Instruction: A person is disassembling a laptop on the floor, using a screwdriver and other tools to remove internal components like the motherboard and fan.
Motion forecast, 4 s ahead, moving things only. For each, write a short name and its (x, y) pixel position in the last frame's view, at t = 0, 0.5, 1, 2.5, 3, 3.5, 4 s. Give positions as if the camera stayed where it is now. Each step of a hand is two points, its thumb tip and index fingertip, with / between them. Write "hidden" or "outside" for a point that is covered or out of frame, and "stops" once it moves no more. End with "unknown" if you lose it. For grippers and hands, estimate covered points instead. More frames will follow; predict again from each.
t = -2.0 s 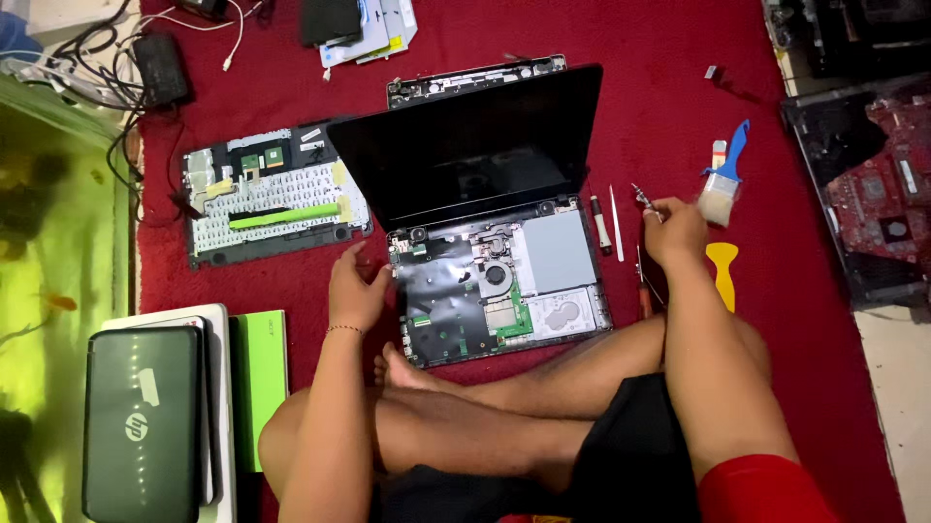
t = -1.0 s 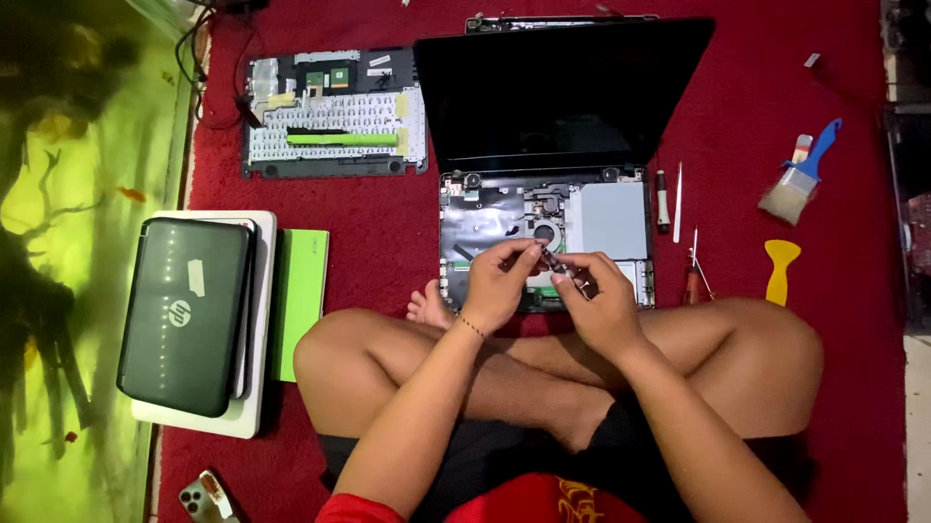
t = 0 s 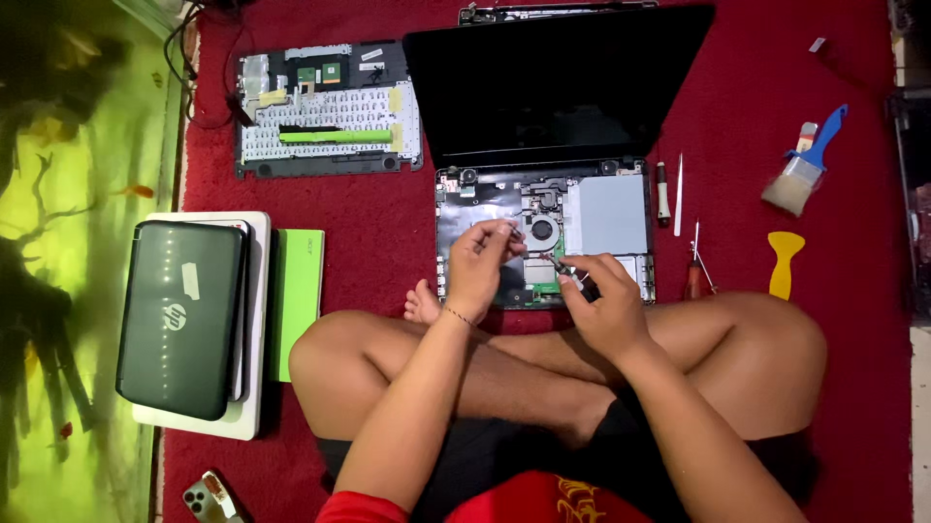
black and silver precision screwdriver: (576, 278) (571, 273) (570, 273) (593, 270) (601, 270) (574, 278) (568, 274)
left hand: (503, 227)/(513, 225) (523, 238)/(532, 233) (529, 241)/(536, 230) (539, 245)/(537, 232) (410, 201)/(409, 174) (543, 264)/(538, 246) (540, 263)/(540, 251)
right hand: (563, 277)/(560, 261) (562, 274)/(556, 256) (564, 274)/(557, 256) (587, 276)/(585, 256) (593, 264)/(588, 254) (559, 269)/(558, 268) (552, 266)/(551, 265)

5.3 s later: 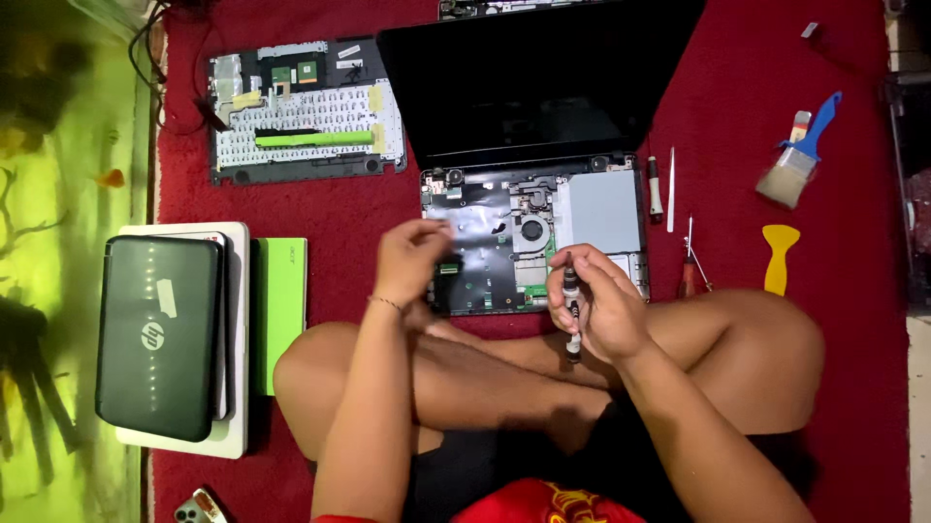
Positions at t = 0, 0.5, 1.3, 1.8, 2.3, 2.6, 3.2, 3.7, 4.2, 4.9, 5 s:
black and silver precision screwdriver: (572, 302) (550, 278) (537, 272) (532, 263) (527, 254) (526, 249) (580, 244) (541, 265) (542, 264) (551, 267) (550, 266)
left hand: (452, 239)/(452, 227) (511, 258)/(511, 245) (453, 231)/(443, 203) (407, 212)/(398, 185) (456, 209)/(462, 198) (494, 233)/(493, 212) (441, 217)/(438, 195) (504, 242)/(502, 221) (510, 245)/(509, 224) (518, 253)/(521, 236) (520, 255)/(523, 237)
right hand: (574, 260)/(552, 259) (522, 272)/(522, 261) (538, 257)/(525, 270) (398, 272)/(407, 266) (507, 258)/(504, 244) (504, 248)/(503, 233) (568, 247)/(564, 224) (531, 263)/(519, 246) (533, 274)/(526, 253) (537, 266)/(532, 260) (538, 273)/(534, 266)

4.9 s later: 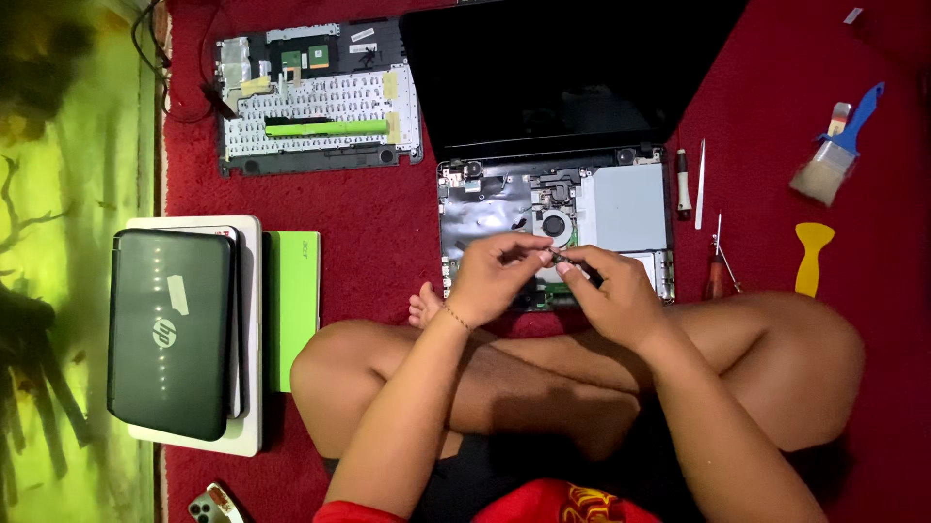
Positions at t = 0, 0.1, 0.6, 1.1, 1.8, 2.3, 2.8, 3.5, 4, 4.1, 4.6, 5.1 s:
black and silver precision screwdriver: (580, 267) (579, 266) (576, 265) (573, 273) (571, 272) (573, 263) (574, 265) (565, 259) (571, 265) (572, 264) (574, 268) (535, 256)
left hand: (545, 252)/(548, 234) (547, 254)/(551, 235) (544, 251)/(546, 231) (554, 262)/(555, 238) (539, 253)/(545, 219) (543, 252)/(540, 217) (540, 238)/(549, 223) (534, 234)/(542, 233) (550, 240)/(555, 237) (549, 240)/(555, 237) (554, 242)/(560, 238) (502, 229)/(494, 206)
right hand: (566, 266)/(560, 259) (566, 273)/(561, 266) (563, 267)/(556, 258) (559, 277)/(570, 269) (558, 276)/(572, 271) (564, 263)/(557, 268) (569, 262)/(559, 267) (564, 267)/(562, 262) (563, 274)/(577, 257) (569, 278)/(582, 261) (564, 275)/(581, 262) (546, 274)/(544, 251)

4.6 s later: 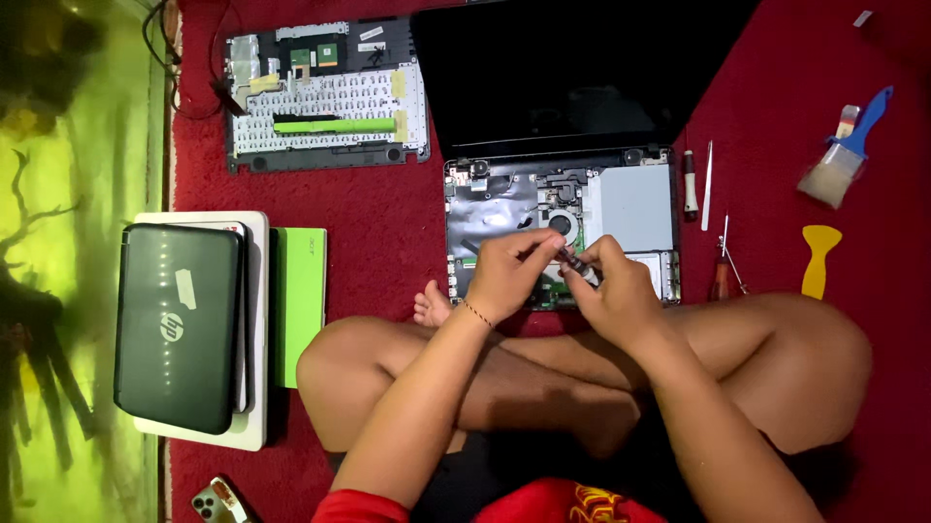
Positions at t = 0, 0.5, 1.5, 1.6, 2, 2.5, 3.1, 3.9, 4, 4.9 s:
black and silver precision screwdriver: (579, 266) (541, 253) (508, 252) (510, 250) (508, 258) (551, 238) (612, 209) (623, 233) (621, 232) (611, 229)
left hand: (560, 239)/(566, 235) (509, 225)/(500, 202) (451, 235)/(446, 231) (456, 233)/(461, 228) (462, 222)/(466, 216) (429, 228)/(432, 222) (511, 187)/(508, 185) (501, 216)/(497, 200) (502, 217)/(501, 203) (522, 227)/(525, 207)
right hand: (569, 273)/(587, 260) (551, 271)/(550, 248) (528, 262)/(521, 259) (529, 263)/(522, 259) (524, 267)/(518, 261) (561, 243)/(558, 233) (617, 210)/(623, 206) (632, 231)/(654, 226) (630, 232)/(653, 227) (624, 232)/(645, 230)

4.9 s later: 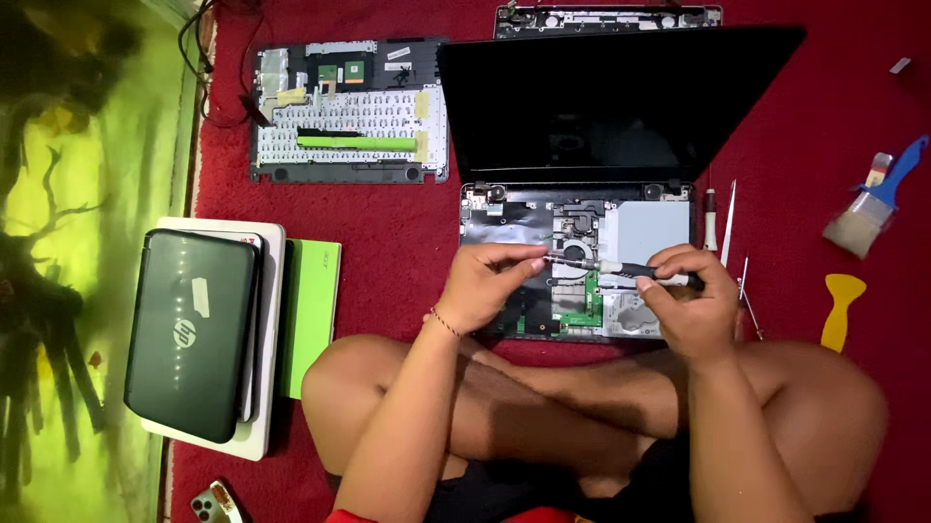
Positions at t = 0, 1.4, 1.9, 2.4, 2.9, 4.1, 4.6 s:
black and silver precision screwdriver: (631, 269) (659, 240) (626, 218) (622, 218) (619, 219) (580, 209) (578, 215)
right hand: (644, 273)/(667, 273) (668, 244)/(689, 236) (618, 222)/(626, 211) (614, 223)/(621, 212) (611, 224)/(618, 214) (587, 214)/(597, 208) (585, 221)/(581, 206)

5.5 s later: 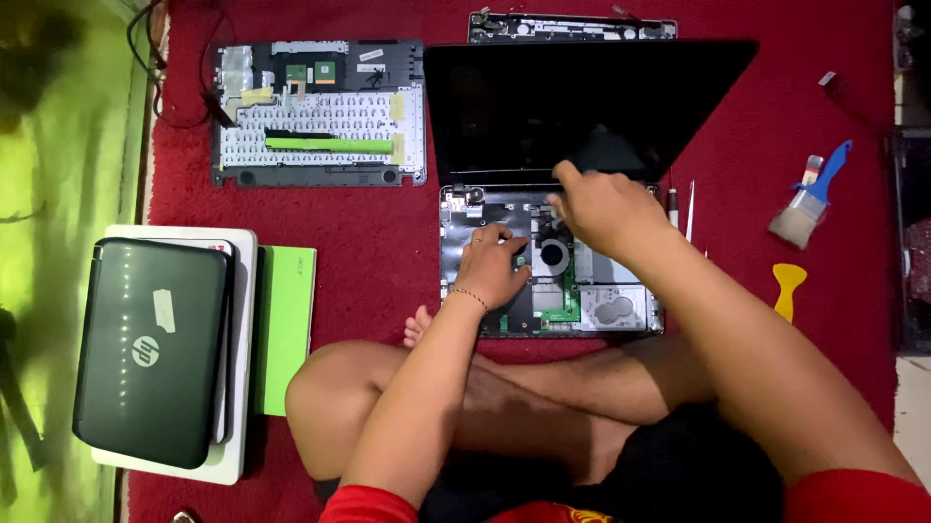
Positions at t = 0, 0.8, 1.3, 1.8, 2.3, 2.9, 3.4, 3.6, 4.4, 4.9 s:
black and silver precision screwdriver: (559, 208) (605, 206) (612, 215) (605, 220) (562, 225) (557, 225) (558, 217) (566, 218) (556, 212) (558, 218)
left hand: (529, 271)/(525, 243) (524, 251)/(526, 231) (526, 241)/(529, 234) (490, 219)/(485, 215) (469, 209)/(468, 211) (405, 233)/(405, 238) (413, 246)/(401, 251) (420, 251)/(403, 249) (468, 231)/(458, 224) (523, 288)/(533, 240)
right hand: (561, 200)/(567, 182) (597, 215)/(602, 206) (611, 225)/(613, 215) (597, 223)/(605, 219) (564, 222)/(588, 222) (577, 231)/(580, 231) (571, 227)/(571, 225) (582, 223)/(592, 233) (571, 230)/(564, 238) (568, 217)/(568, 198)

